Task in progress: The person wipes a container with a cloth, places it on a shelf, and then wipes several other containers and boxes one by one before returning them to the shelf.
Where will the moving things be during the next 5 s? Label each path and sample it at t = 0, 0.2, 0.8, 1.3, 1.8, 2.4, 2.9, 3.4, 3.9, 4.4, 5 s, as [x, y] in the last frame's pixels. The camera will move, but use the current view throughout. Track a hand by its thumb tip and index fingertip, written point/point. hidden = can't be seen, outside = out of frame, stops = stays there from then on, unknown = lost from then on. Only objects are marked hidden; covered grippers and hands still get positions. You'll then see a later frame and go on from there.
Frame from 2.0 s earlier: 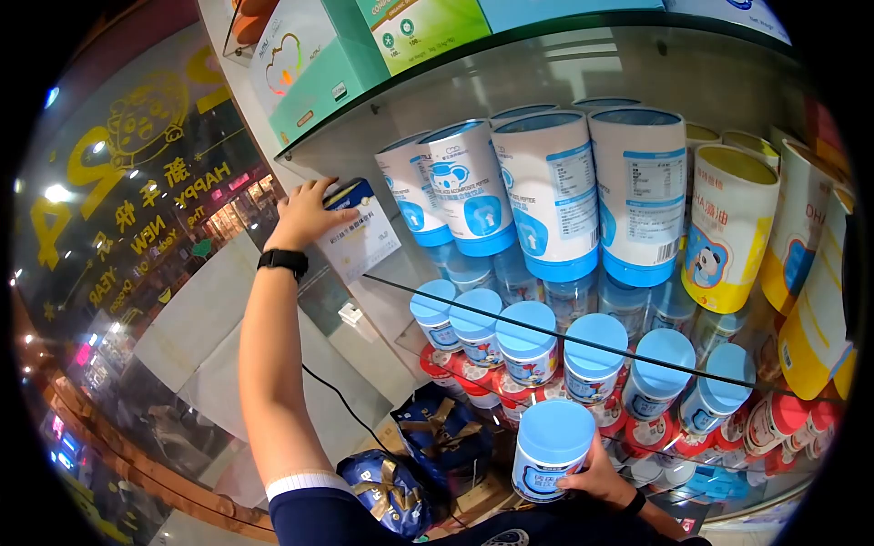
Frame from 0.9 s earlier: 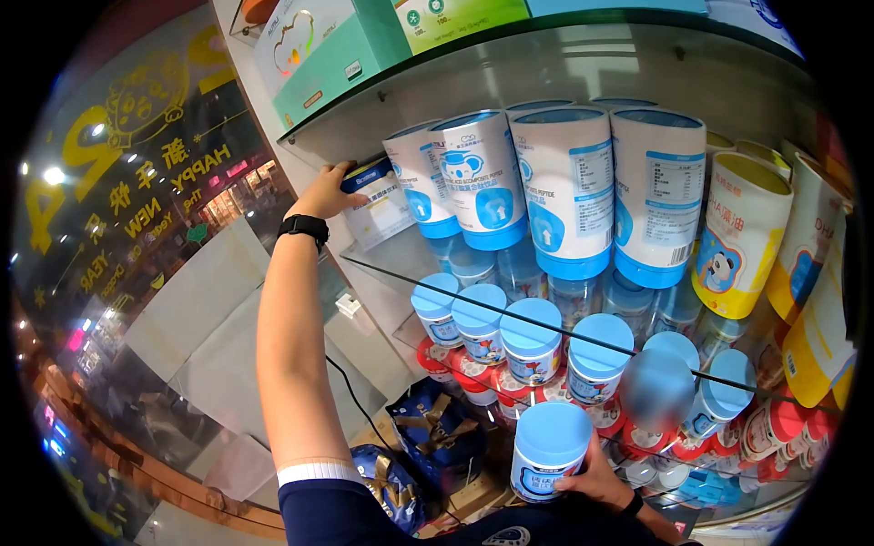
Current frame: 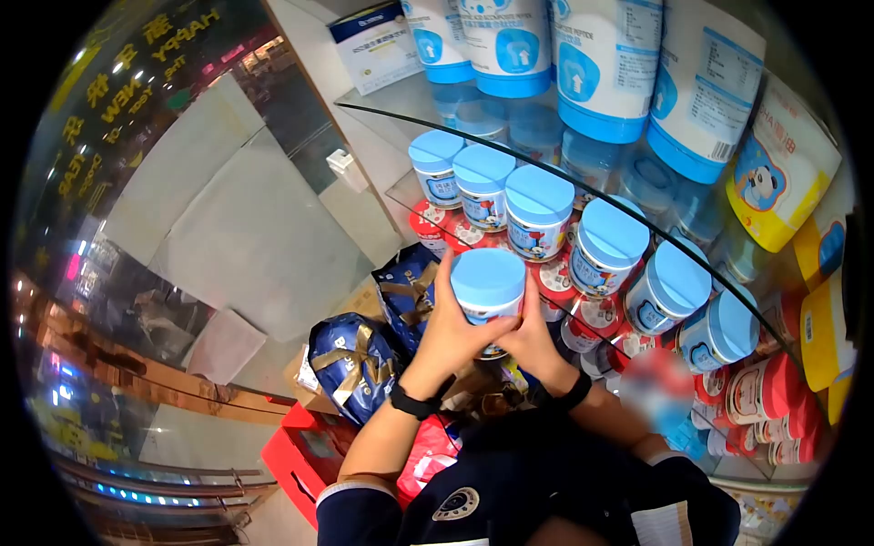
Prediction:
small tub with light blue lid: [488, 298] [483, 290] [375, 189] [391, 165] [393, 159] [392, 151] [400, 155] stops
left hand: [510, 319]/[447, 251] [511, 311]/[441, 251] [398, 190]/[347, 180] [411, 163]/[365, 153] [414, 178]/[370, 167] [421, 154]/[395, 133] [505, 160]/[500, 140] [516, 162]/[514, 145] [604, 246]/[613, 189] [627, 271]/[631, 204] [556, 182]/[537, 144]
right hand: [481, 329]/[519, 263] [461, 335]/[512, 262] [453, 365]/[452, 316] [487, 376]/[477, 359] [479, 379]/[469, 370] [482, 383]/[472, 375] [491, 390]/[482, 383] [493, 388]/[483, 380] [497, 386]/[487, 379] stops

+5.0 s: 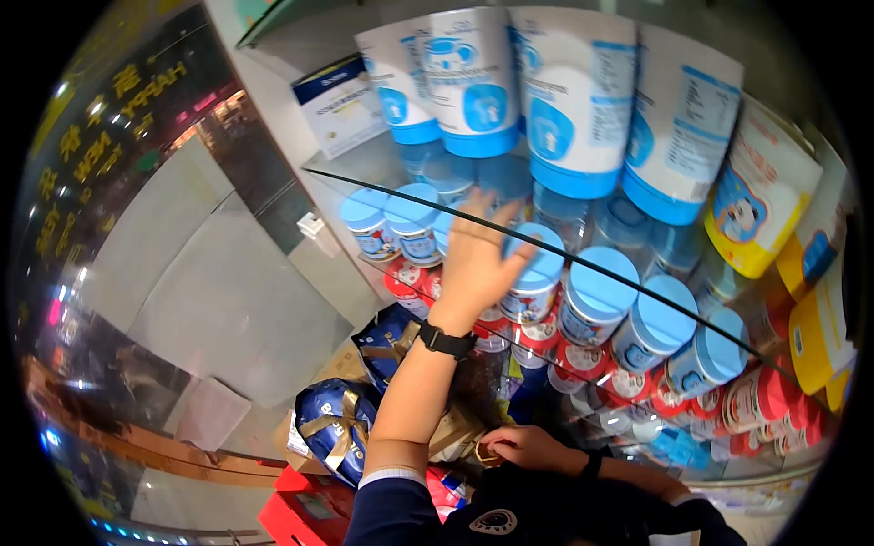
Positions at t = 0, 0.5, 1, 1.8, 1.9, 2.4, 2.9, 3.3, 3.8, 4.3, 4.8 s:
small tub with light blue lid: [369, 224] [372, 218] [381, 210] [381, 204] stops
left hand: [532, 241]/[510, 203] [367, 211]/[353, 206] [376, 197]/[357, 195] [402, 195]/[395, 177] [406, 193]/[397, 175] [441, 214]/[424, 192] [440, 200]/[437, 181] [479, 214]/[472, 183] [619, 329]/[624, 256] [668, 358]/[684, 283] [635, 319]/[640, 256]
right hand: [493, 446]/[484, 440] [495, 440]/[487, 433] [494, 436]/[486, 430] [503, 423]/[493, 418] [503, 423]/[493, 419] [498, 436]/[488, 429] [498, 443]/[487, 436] [508, 445]/[499, 438] [513, 450]/[500, 444] [523, 450]/[510, 441] [533, 458]/[522, 449]

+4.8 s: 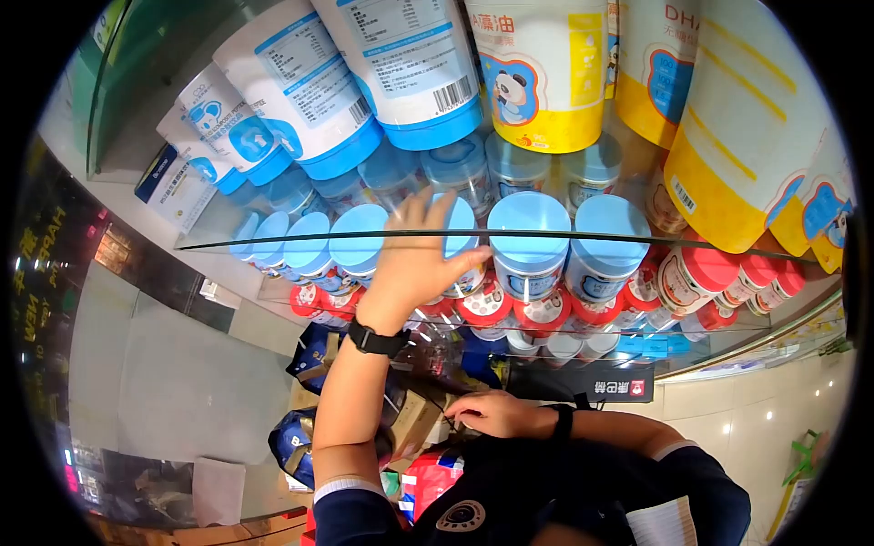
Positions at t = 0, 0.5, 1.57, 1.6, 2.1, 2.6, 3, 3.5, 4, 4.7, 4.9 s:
left hand: [480, 252]/[454, 189] [462, 252]/[437, 196] [297, 265]/[288, 266] [299, 262]/[293, 262] [311, 259]/[298, 265] [265, 249]/[258, 254] [432, 373]/[431, 370] [590, 418]/[589, 416] [600, 435]/[598, 430] [591, 446]/[581, 443] [585, 450]/[574, 446]
right hand: [462, 419]/[449, 414] [459, 426]/[448, 422] [455, 417]/[443, 413] [454, 417]/[443, 413] [442, 414]/[434, 409] [441, 414]/[430, 410] [472, 425]/[464, 423] outside/[545, 533] outside/[584, 538] outside outside

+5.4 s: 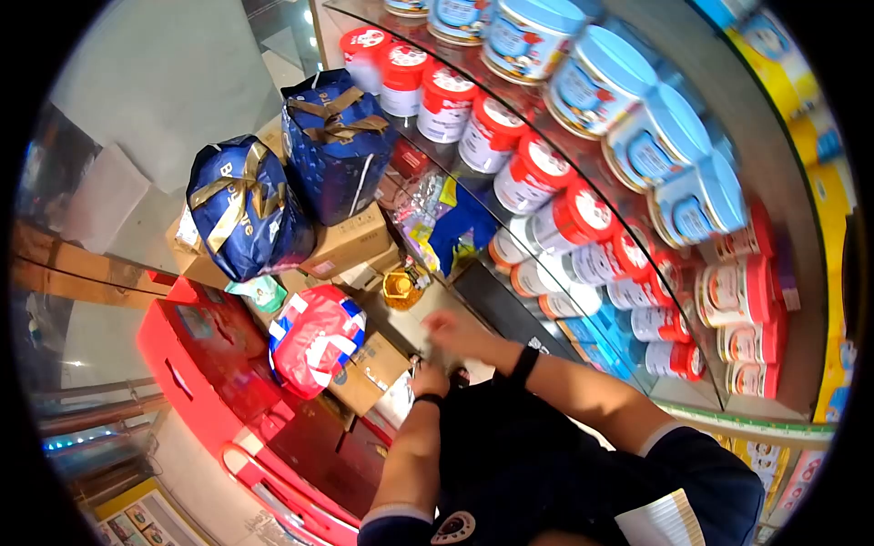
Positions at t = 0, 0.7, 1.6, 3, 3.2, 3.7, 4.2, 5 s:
blue cloth: [460, 228] [437, 212] [417, 169] [434, 253] [403, 295] [452, 327] [550, 363] [572, 389]
left hand: [442, 373]/[434, 366] [453, 390]/[427, 372] [451, 388]/[431, 368] [416, 358]/[414, 358] [383, 326]/[406, 328] [460, 332]/[458, 325] [548, 363]/[548, 359] [526, 260]/[503, 223]
right hand: [429, 336]/[422, 326] [447, 173]/[465, 167] [382, 176]/[386, 156] [436, 251]/[436, 243] [432, 291]/[420, 286] [484, 311]/[464, 318] [555, 365]/[546, 355] [580, 390]/[568, 379]

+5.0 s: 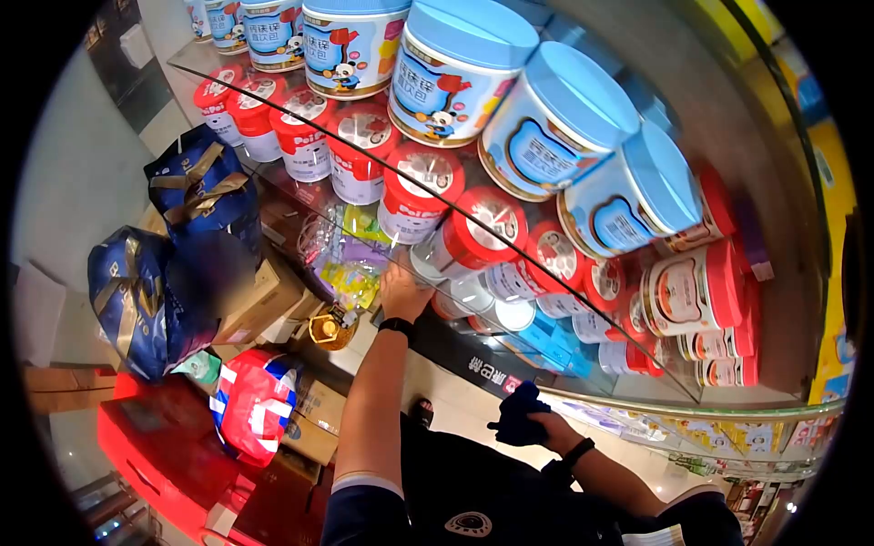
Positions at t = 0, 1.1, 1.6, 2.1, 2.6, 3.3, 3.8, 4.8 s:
blue cloth: [520, 415] [490, 412] [484, 372] [550, 452] [604, 409] [541, 456] [560, 394] [596, 443]
white and orange L-carnitine canister: [427, 262] [375, 292] [389, 384] [443, 460] [464, 460] [459, 449] [474, 436] [458, 401]
left hand: [438, 288]/[403, 252] [391, 307]/[368, 263] [369, 410]/[337, 317] [470, 490]/[481, 374] [504, 510]/[504, 394] [506, 472]/[522, 388] [528, 468]/[518, 354] [521, 484]/[367, 276]
right hand: [528, 417]/[514, 406] [496, 414]/[488, 404] [497, 383]/[482, 355] [548, 471]/[535, 427] [609, 434]/[613, 385] [574, 469]/[556, 433] [567, 404]/[553, 368] [616, 426]/[586, 389]

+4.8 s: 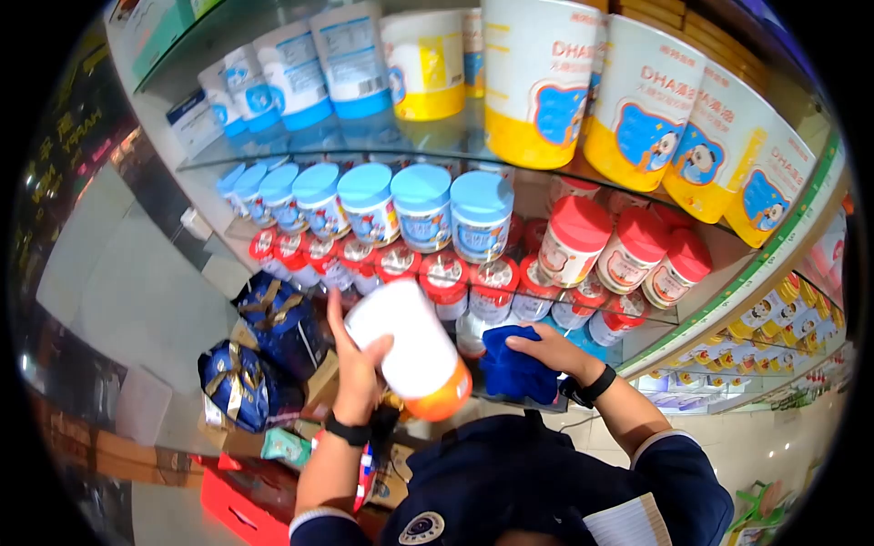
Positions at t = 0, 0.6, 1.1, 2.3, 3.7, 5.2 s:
blue cloth: [518, 364] [450, 385] [474, 397] [485, 389] [498, 425] [515, 402]
white and orange L-carnitine canister: [408, 349] [386, 302] [421, 302] [448, 309] [367, 348] [387, 344]
left hand: [392, 339]/[339, 290] [339, 260]/[326, 252] [376, 261]/[392, 239] [412, 296]/[354, 239] [330, 347]/[299, 309] [404, 353]/[370, 344]
right hand: [509, 342]/[498, 334] [471, 304]/[422, 309] [431, 371]/[417, 344] [453, 369]/[429, 368] [479, 374]/[456, 399] [506, 371]/[502, 387]

